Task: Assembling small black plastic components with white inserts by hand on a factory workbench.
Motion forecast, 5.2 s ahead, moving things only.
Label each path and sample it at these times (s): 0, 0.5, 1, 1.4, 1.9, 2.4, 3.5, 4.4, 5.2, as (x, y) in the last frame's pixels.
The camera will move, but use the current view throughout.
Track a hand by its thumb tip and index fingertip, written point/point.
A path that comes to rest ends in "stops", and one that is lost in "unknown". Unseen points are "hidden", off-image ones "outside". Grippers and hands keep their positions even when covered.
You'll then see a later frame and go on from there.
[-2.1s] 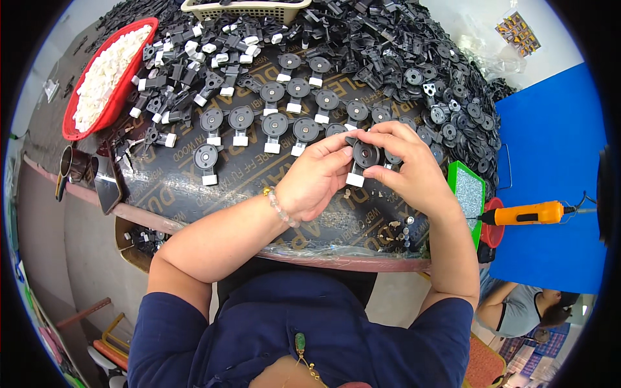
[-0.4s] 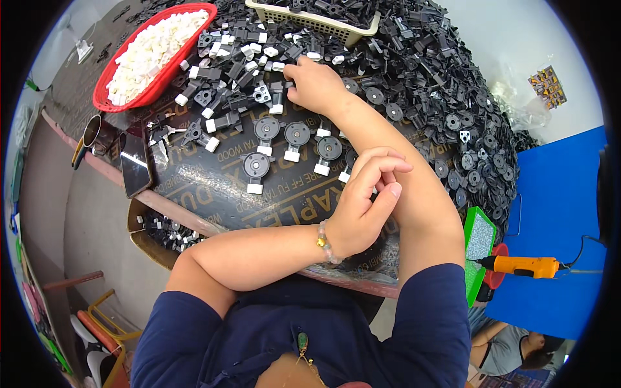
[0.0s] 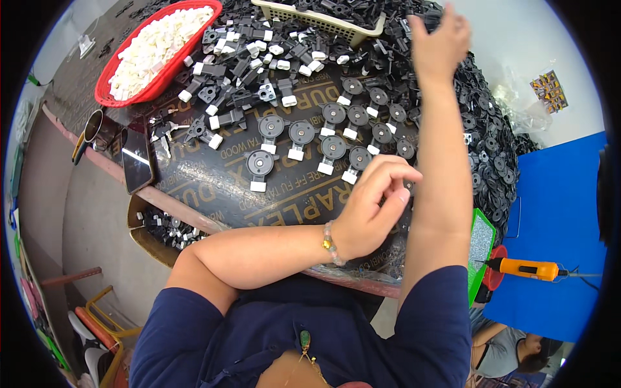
black bracket with white insert: (286, 92) (290, 89) (287, 84) (393, 156) (407, 210) (405, 221) (399, 225) (398, 226) (390, 223)
left hand: (401, 194)/(415, 179) (402, 214)/(419, 203) (396, 198)/(410, 184) (385, 153)/(383, 132) (404, 206)/(406, 188) (402, 222)/(408, 203) (399, 232)/(408, 210) (400, 232)/(409, 212) (403, 221)/(406, 216)
right hand: (404, 22)/(429, 5) (291, 90)/(292, 84) (300, 91)/(300, 83) (404, 159)/(394, 163) (426, 259)/(429, 254) (427, 257)/(430, 254) (426, 247)/(430, 245) (432, 240)/(434, 234) (472, 157)/(479, 152)

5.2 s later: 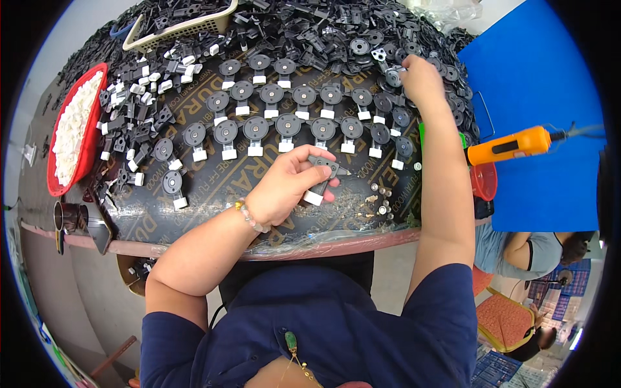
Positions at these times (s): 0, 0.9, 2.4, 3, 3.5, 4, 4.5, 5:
black bracket with white insert: (321, 177) (316, 153) (193, 105) stops
black bracket with white insert: hidden hidden (169, 116) (291, 112) (329, 163) (333, 176) (334, 182) (321, 175)
black plastic disc: (396, 76) (321, 140) hidden (191, 98) stops
left hand: (329, 169)/(334, 162) (299, 135)/(317, 124) (326, 197)/(325, 145) (247, 116)/(287, 102) (326, 168)/(323, 141) (331, 184)/(334, 152) (334, 179)/(339, 163) (327, 163)/(330, 156)
right hand: (399, 71)/(407, 63) (330, 159)/(303, 117) (177, 116)/(171, 91) (312, 108)/(295, 74) (381, 193)/(382, 187) (361, 176)/(362, 172) (407, 121)/(408, 109) (411, 93)/(421, 85)

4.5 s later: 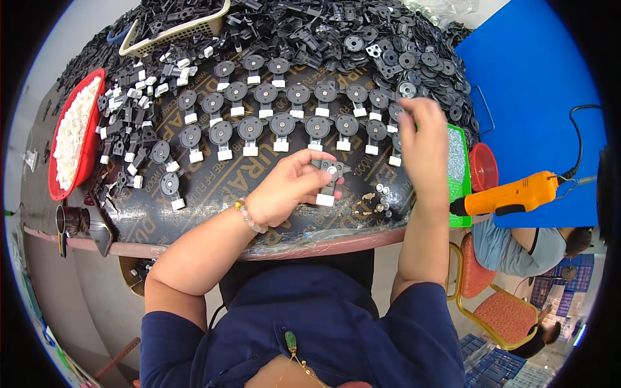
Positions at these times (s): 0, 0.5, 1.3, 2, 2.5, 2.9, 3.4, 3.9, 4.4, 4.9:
black bracket with white insert: (330, 179) (316, 172) (314, 161) (330, 146) (205, 181) stops
black bracket with white insert: hidden hidden hidden hidden hidden hidden hidden (254, 93) (317, 156) (321, 167)
black plastic disc: hidden (415, 80) (317, 145) (337, 133) (203, 172) stops
black disc assembly with white tip: (162, 153) (162, 153) (162, 153) (162, 153) (162, 153) (164, 153) (167, 147) (169, 140) stops
left hand: (329, 176)/(335, 160) (322, 160)/(325, 153) (299, 136)/(317, 131) (307, 152)/(302, 117) (330, 255)/(352, 240) (325, 251)/(348, 238) (320, 255)/(340, 233) (274, 139)/(212, 90) (319, 153)/(321, 136) (319, 166)/(326, 146)
right hand: (403, 116)/(403, 104) (408, 89)/(418, 81) (328, 161)/(325, 131) (343, 152)/(334, 111) (217, 185)/(200, 162) (174, 152)/(156, 146) (157, 144)/(147, 132) (261, 77)/(258, 77) (385, 188)/(387, 180) (371, 179)/(373, 176)

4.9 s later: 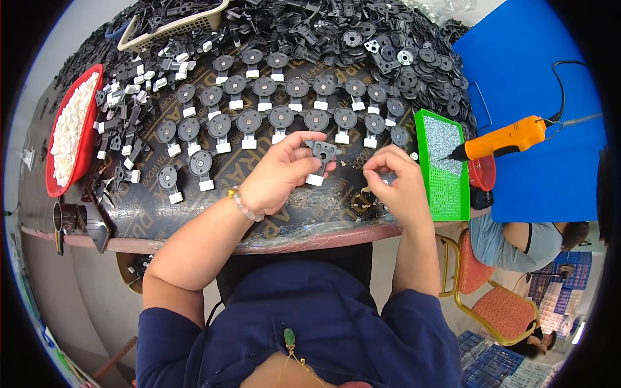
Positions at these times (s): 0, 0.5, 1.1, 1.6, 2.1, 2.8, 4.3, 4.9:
black bracket with white insert: (320, 160) (325, 167) (314, 156) (305, 137) (310, 142) (316, 155) (251, 180) (236, 166)
black plastic disc: hidden hidden (409, 80) (332, 154) (341, 139) (321, 138) (252, 170) (236, 158)
left hand: (317, 158)/(324, 139) (326, 165)/(331, 147) (316, 150)/(324, 139) (289, 127)/(305, 117) (298, 130)/(310, 121) (303, 138)/(321, 127) (339, 225)/(354, 218) (329, 222)/(344, 227)
right hand: (370, 172)/(371, 169) (371, 122)/(368, 108) (417, 76)/(415, 72) (342, 173)/(337, 166) (343, 158)/(343, 122) (324, 159)/(320, 119) (261, 181)/(249, 153) (159, 115)/(157, 93)

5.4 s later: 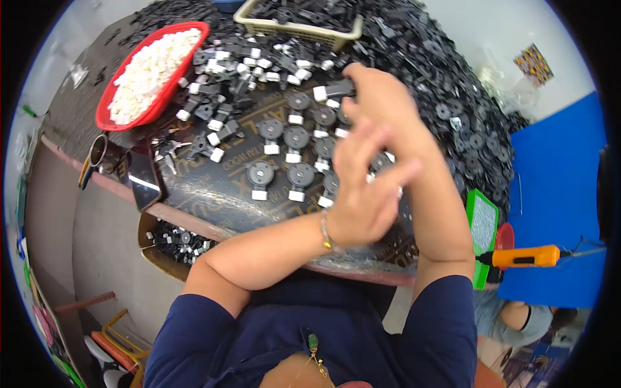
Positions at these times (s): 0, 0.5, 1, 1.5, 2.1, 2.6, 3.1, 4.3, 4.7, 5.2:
black bracket with white insert: (335, 90) (412, 191) (406, 206) (401, 213) (402, 219) (396, 215) (400, 209) (398, 188) (401, 200) (402, 212)
black plastic disc: hidden hidden hidden hidden hidden hidden (471, 150) (405, 237) (425, 205) (415, 201)
left hand: (391, 189)/(417, 165) (402, 199)/(410, 165) (402, 213)/(412, 184) (400, 222)/(407, 194) (403, 225)/(409, 203) (404, 210)/(407, 202) (405, 203)/(407, 194) (395, 175)/(400, 169) (397, 186)/(405, 180) (397, 191)/(409, 184)
right hand: (349, 101)/(351, 80) (443, 232)/(445, 224) (436, 244)/(437, 240) (437, 240)/(438, 237) (441, 204)/(441, 195) (473, 152)/(479, 151) (466, 149)/(473, 150) (403, 250)/(400, 226) (406, 219)/(427, 191) (402, 217)/(417, 185)

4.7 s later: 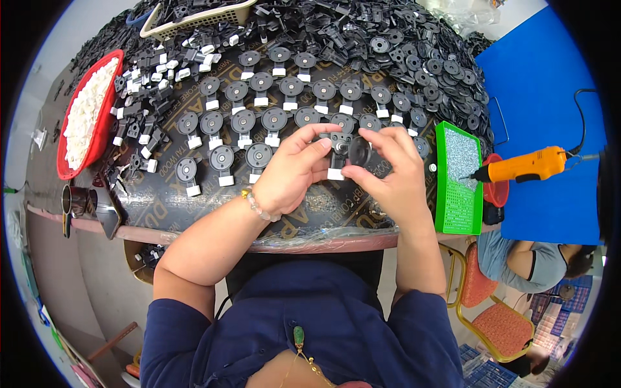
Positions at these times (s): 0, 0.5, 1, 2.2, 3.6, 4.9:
black bracket with white insert: (339, 153) (341, 166) (314, 176) hidden hidden (293, 153)
black bracket with white insert: hidden hidden hidden (218, 38) (344, 167) (335, 162)
black plastic disc: (359, 151) (347, 150) (316, 167) hidden (294, 149) (294, 149)
left hand: (327, 138)/(339, 129) (328, 144)/(344, 132) (365, 259)/(383, 249) (289, 147)/(255, 89) (348, 172)/(352, 148) (341, 154)/(347, 145)
right hand: (349, 173)/(365, 134) (342, 172)/(349, 131) (313, 183)/(316, 150) (212, 43)/(218, 30) (399, 175)/(400, 173) (412, 59)/(420, 53)

